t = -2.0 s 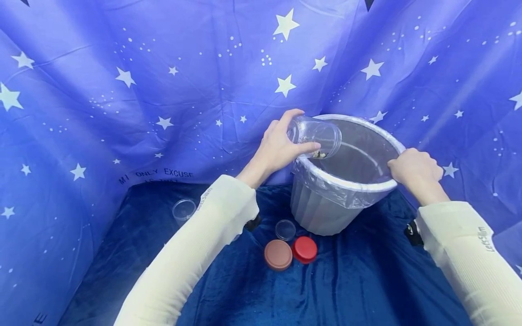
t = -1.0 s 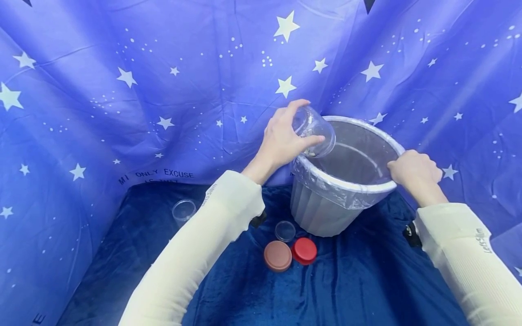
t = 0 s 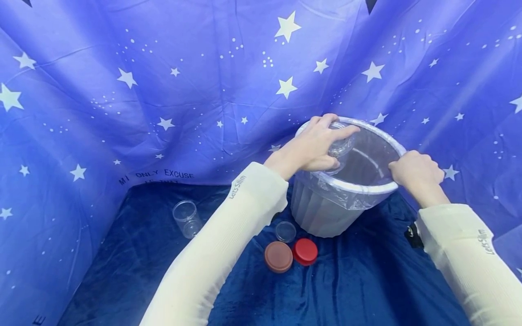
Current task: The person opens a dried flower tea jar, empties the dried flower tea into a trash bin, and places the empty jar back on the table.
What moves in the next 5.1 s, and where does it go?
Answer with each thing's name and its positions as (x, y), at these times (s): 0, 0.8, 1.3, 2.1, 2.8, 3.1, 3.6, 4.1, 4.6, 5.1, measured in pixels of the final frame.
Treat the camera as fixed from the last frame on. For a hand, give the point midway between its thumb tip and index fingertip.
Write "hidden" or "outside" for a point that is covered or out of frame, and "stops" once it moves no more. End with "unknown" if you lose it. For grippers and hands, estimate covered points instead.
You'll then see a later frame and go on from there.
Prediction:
wide clear plastic tea jar: (337, 147) (328, 142) (329, 146) (324, 143) (321, 144) (326, 143) (322, 142) (318, 141) (313, 140) (306, 135)
left hand: (356, 144) (346, 128) (346, 138) (326, 137) (317, 143) (322, 143) (317, 145) (313, 148) (310, 146) (304, 140)

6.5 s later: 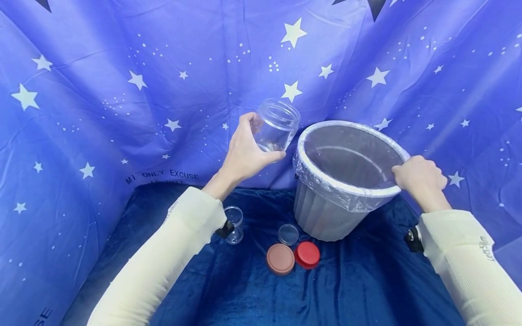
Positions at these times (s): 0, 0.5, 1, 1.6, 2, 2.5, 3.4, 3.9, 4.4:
wide clear plastic tea jar: (276, 126) (255, 132) (241, 138) (220, 154) (210, 161) (201, 183) (196, 215) (201, 229) (203, 235)
left hand: (277, 133) (259, 138) (246, 143) (228, 156) (218, 162) (209, 184) (202, 218) (207, 232) (209, 238)

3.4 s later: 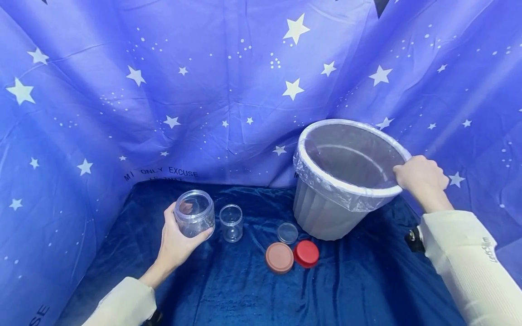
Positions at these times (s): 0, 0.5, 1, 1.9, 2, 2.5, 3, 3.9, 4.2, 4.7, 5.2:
wide clear plastic tea jar: (195, 214) (200, 228) (202, 233) (207, 237) stops
left hand: (201, 217) (206, 231) (208, 236) (212, 239) (213, 240) (212, 239) (212, 245) stops

